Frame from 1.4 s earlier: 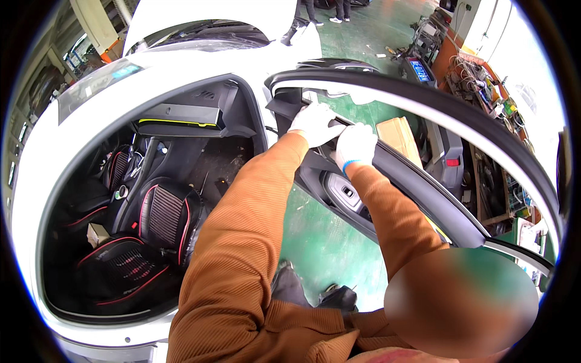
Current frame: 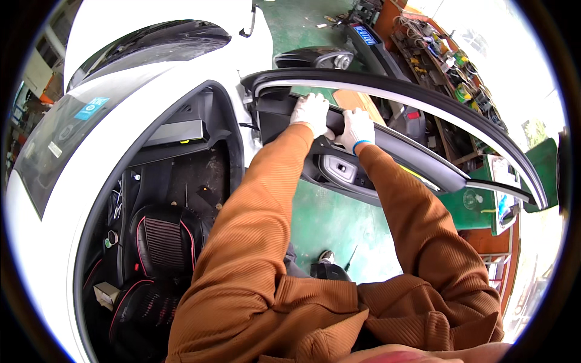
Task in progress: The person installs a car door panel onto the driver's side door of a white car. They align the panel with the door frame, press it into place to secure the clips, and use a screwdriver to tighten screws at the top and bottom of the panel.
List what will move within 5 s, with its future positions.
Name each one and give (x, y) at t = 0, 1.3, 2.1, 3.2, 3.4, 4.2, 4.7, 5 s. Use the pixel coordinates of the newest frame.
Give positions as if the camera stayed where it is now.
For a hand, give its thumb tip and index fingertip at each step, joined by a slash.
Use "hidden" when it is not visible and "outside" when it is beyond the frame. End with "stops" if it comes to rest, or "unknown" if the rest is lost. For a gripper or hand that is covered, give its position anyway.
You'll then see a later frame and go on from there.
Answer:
dark gray car door trim panel: (361, 160) (358, 154) (353, 156) (350, 150) (356, 153) (356, 155) (360, 155) (356, 159)
left hand: (331, 135)/(323, 105) (322, 136)/(315, 105) (325, 139)/(315, 105) (329, 108)/(324, 100) (331, 106)/(327, 99) (333, 136)/(326, 106) (316, 139)/(315, 108) (320, 140)/(316, 107)
right hand: (333, 134)/(348, 118) (351, 145)/(359, 125) (340, 140)/(356, 126) (288, 80)/(300, 81) (287, 79)/(302, 79) (335, 136)/(344, 119) (331, 133)/(337, 117) (330, 137)/(340, 117)

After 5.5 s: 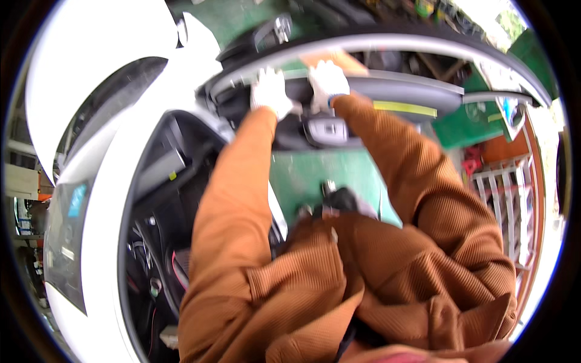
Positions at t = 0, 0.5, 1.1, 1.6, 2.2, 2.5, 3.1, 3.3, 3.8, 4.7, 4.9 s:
dark gray car door trim panel: (340, 111) (341, 115) (349, 122) (361, 133) (342, 142) (340, 149) (338, 174) (338, 180) (318, 176) (306, 173) (304, 171)
left hand: (304, 108)/(284, 76) (302, 121)/(279, 92) (296, 135)/(277, 106) (295, 148)/(276, 118) (293, 152)/(283, 127) (291, 156)/(285, 132) (291, 160)/(287, 137) (290, 159)/(287, 138) (290, 153)/(287, 137) (294, 152)/(288, 133) (296, 152)/(288, 132)
right hand: (321, 103)/(322, 82) (357, 115)/(354, 92) (397, 127)/(397, 106) (409, 137)/(410, 121) (413, 132)/(416, 130) (396, 127)/(398, 130) (379, 148)/(378, 148) (380, 152)/(378, 153) (370, 141)/(374, 143) (357, 146)/(359, 152) (357, 143)/(358, 148)

